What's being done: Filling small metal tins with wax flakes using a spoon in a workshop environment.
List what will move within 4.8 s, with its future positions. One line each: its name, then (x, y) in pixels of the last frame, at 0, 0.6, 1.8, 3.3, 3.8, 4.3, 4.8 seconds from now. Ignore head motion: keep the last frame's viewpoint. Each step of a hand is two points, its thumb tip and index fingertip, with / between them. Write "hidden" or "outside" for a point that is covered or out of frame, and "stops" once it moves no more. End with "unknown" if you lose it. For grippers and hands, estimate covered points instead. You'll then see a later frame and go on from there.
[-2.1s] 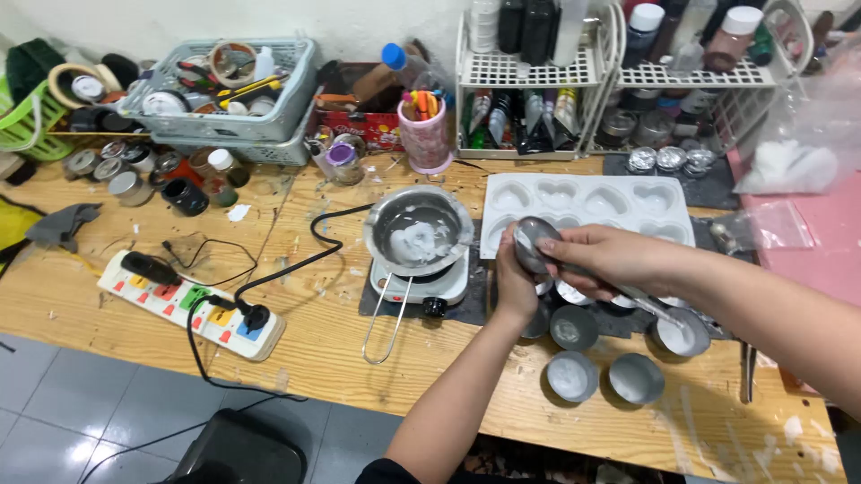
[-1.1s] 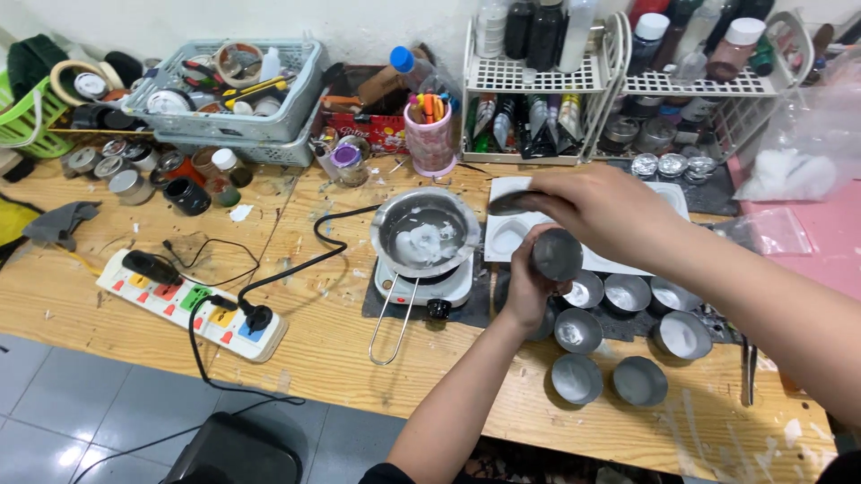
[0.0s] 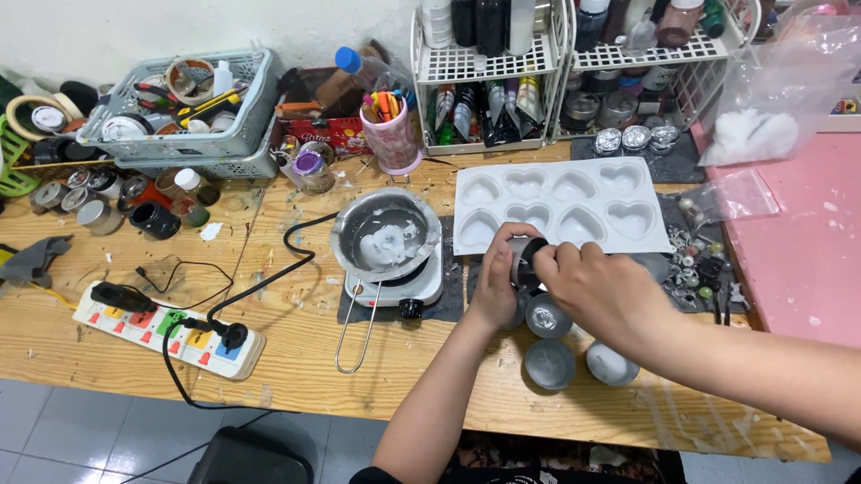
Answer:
metal spoon: (572, 268) (581, 284) (453, 208) (563, 259) (584, 290) (602, 316) (608, 304)
small round metal tin: (529, 261) (540, 269) hidden (524, 262) (540, 276) (537, 272) (524, 265)
left hand: (504, 247)/(536, 239) (514, 243)/(548, 253) (503, 240)/(517, 233) (492, 233)/(531, 243) (524, 245)/(546, 266) (524, 244)/(542, 263) (498, 261)/(529, 238)
right hand: (571, 277)/(566, 259) (549, 281)/(560, 284) (408, 237)/(443, 212) (580, 270)/(567, 256) (577, 292)/(572, 285) (539, 284)/(554, 308) (540, 266)/(549, 294)

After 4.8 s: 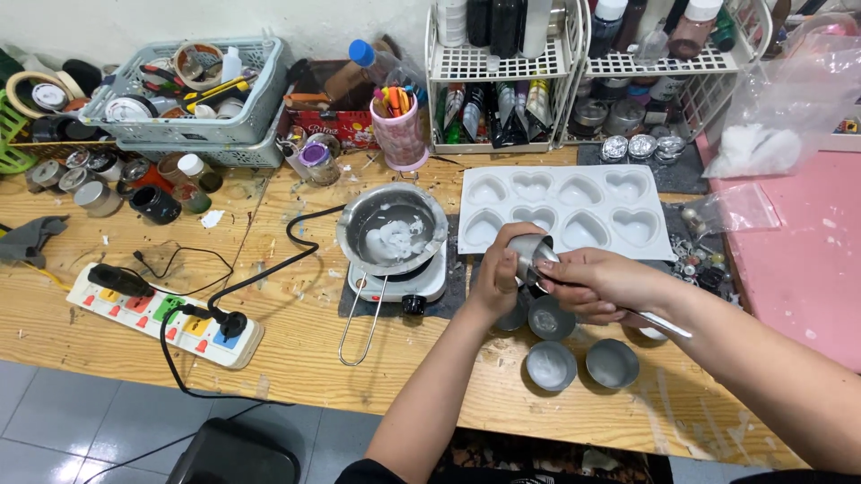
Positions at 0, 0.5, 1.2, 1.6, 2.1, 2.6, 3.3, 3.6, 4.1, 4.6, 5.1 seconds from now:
metal spoon: (612, 300) (506, 195) (472, 200) (468, 203) (470, 200) (522, 200) (581, 274) (601, 299) (610, 292) (530, 219) (457, 195)
small round metal tin: (531, 259) (515, 239) hidden hidden hidden (509, 247) (532, 255) (534, 251) (531, 239) (514, 234) (510, 236)
left hand: (507, 253)/(536, 234) (485, 226)/(512, 215) (492, 237)/(515, 234) (505, 234)/(518, 227) (511, 236)/(527, 238) (473, 224)/(520, 224) (507, 229)/(543, 242) (513, 230)/(546, 233) (509, 241)/(533, 217) (480, 227)/(509, 215) (475, 223)/(503, 221)
right hand: (547, 261)/(554, 288) (456, 192)/(480, 209) (396, 226)/(455, 198) (393, 231)/(452, 201) (412, 228)/(450, 193) (519, 214)/(520, 197) (564, 273)/(566, 268) (542, 261)/(553, 273) (545, 251)/(549, 276) (497, 200)/(500, 230) (409, 229)/(433, 181)

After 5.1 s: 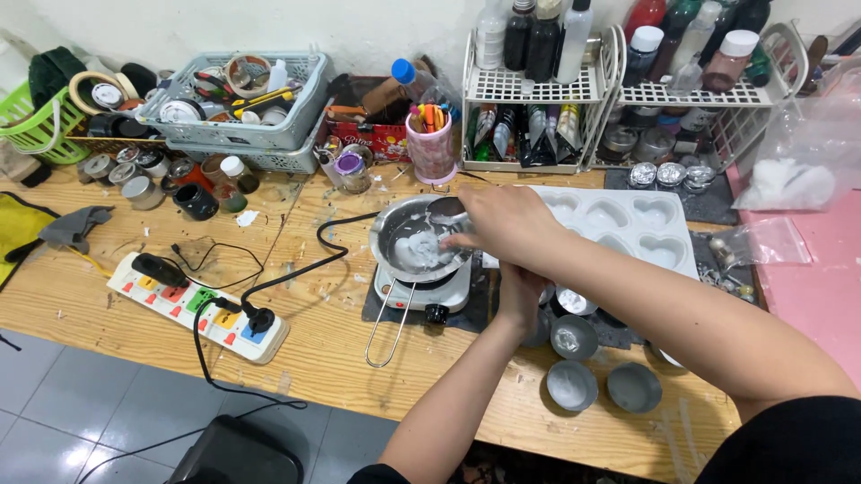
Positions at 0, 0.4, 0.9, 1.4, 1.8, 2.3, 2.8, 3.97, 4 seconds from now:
metal spoon: (495, 218) (512, 222) (522, 208) (595, 263) (608, 270) (594, 287) (595, 300) hidden hidden
small round metal tin: (542, 261) (539, 263) (535, 264) (549, 271) (549, 272) (549, 277) (558, 288) (574, 317) (575, 317)
left hand: (506, 246)/(534, 246) (509, 244)/(539, 249) (501, 244)/(546, 245) (519, 257)/(551, 246) (514, 253)/(547, 247) (519, 271)/(545, 253) (530, 263)/(560, 270) (564, 286)/(579, 309) (564, 285)/(578, 307)
right hand: (446, 248)/(472, 203) (438, 223)/(490, 217) (493, 211)/(504, 202) (607, 274)/(600, 259) (627, 296)/(606, 266) (603, 301)/(598, 289) (594, 308)/(594, 300) (604, 335)/(598, 327) (605, 334)/(597, 325)

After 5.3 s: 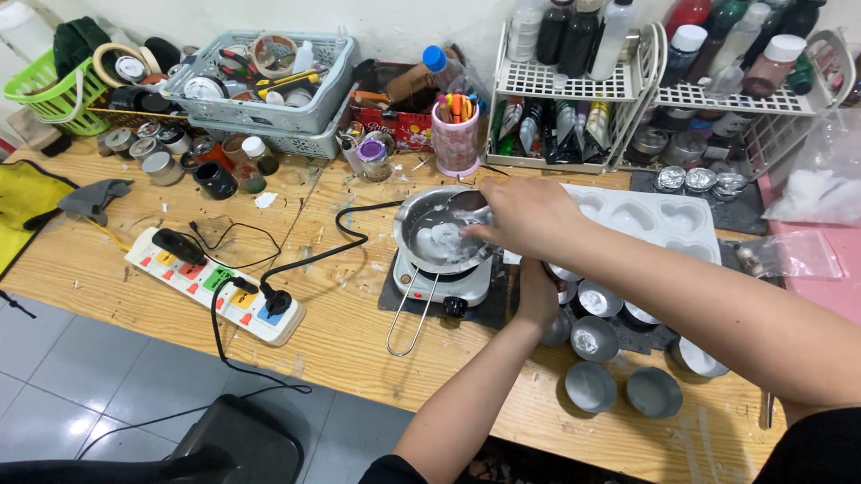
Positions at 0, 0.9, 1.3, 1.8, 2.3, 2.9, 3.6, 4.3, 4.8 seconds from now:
metal spoon: (504, 206) hidden hidden (647, 340) (648, 315) (519, 205) (569, 207) (623, 282) (617, 287)
small round metal tin: (561, 269) (577, 273) (591, 294) (589, 289) (580, 266) (568, 263) (556, 259) (570, 270) (571, 272)
left hand: (528, 244)/(554, 244) (555, 245)/(587, 256) (577, 254)/(597, 285) (576, 256)/(595, 275) (555, 252)/(582, 245) (548, 255)/(551, 249) (526, 235)/(558, 235) (542, 250)/(574, 247) (540, 258)/(572, 250)
right hand: (465, 235)/(497, 204) (624, 281)/(614, 264) (624, 312)/(614, 302) (588, 297)/(595, 310) (581, 272)/(587, 302) (471, 220)/(507, 200) (547, 215)/(553, 194) (631, 295)/(623, 277) (626, 302)/(626, 292)

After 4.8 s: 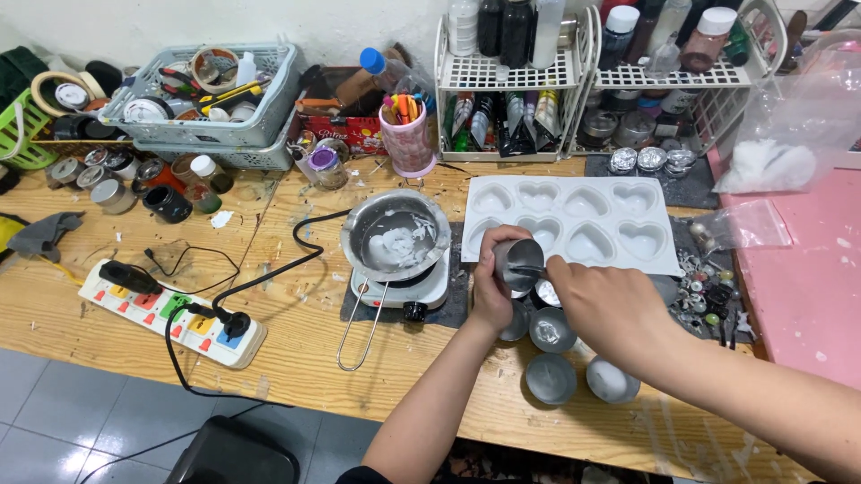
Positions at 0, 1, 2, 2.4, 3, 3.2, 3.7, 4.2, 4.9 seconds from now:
metal spoon: (565, 274) hidden (579, 293) (579, 268) (578, 295) (582, 304) (605, 298) (577, 321) (571, 318)
small round metal tin: (519, 263) (528, 280) (542, 279) (534, 258) (552, 285) (554, 290) (536, 266) (508, 243) (518, 248)
left hand: (486, 252)/(520, 241) (507, 248)/(534, 263) (521, 255)/(551, 250) (517, 270)/(544, 238) (541, 250)/(535, 294) (545, 260)/(547, 303) (507, 240)/(536, 260) (479, 225)/(508, 253) (490, 228)/(516, 258)
right hand: (574, 290)/(574, 279) (551, 295)/(554, 287) (578, 300)/(575, 290) (567, 276)/(566, 265) (573, 302)/(567, 291) (585, 312)/(567, 297) (540, 275)/(550, 301) (569, 336)/(555, 322) (562, 335)/(557, 321)

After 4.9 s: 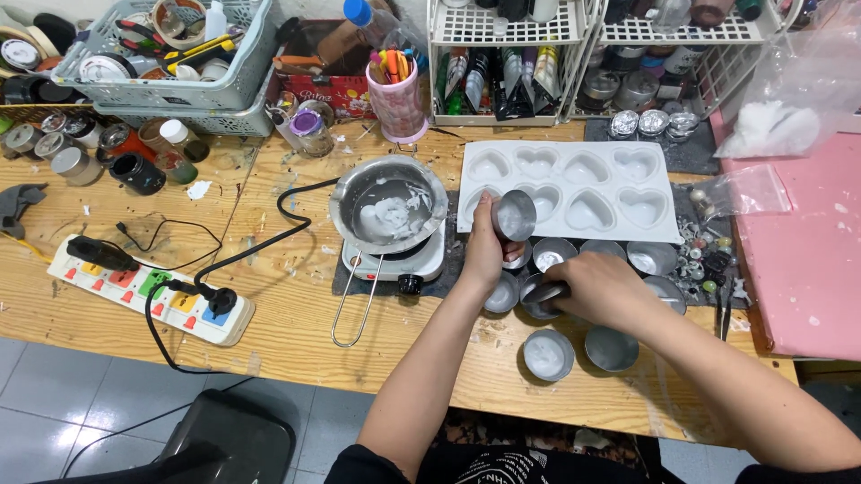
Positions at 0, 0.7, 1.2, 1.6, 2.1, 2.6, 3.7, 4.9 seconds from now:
metal spoon: (568, 288) (569, 293) (460, 189) (594, 195) (618, 193) (587, 217) (590, 229) (614, 237)
small round metal tin: (514, 215) (517, 226) (518, 237) (527, 229) (539, 210) (547, 218) (554, 232) (554, 211)
left hand: (484, 194)/(511, 226) (488, 201)/(524, 222) (499, 203)/(527, 227) (496, 207)/(537, 215) (509, 194)/(544, 184) (522, 201)/(546, 199) (536, 200)/(555, 222) (521, 208)/(552, 184)
right hand: (559, 305)/(553, 291) (562, 310)/(546, 290) (447, 204)/(421, 178) (564, 208)/(555, 186) (620, 202)/(613, 181) (595, 228)/(587, 209) (586, 226)/(582, 219) (599, 243)/(610, 236)

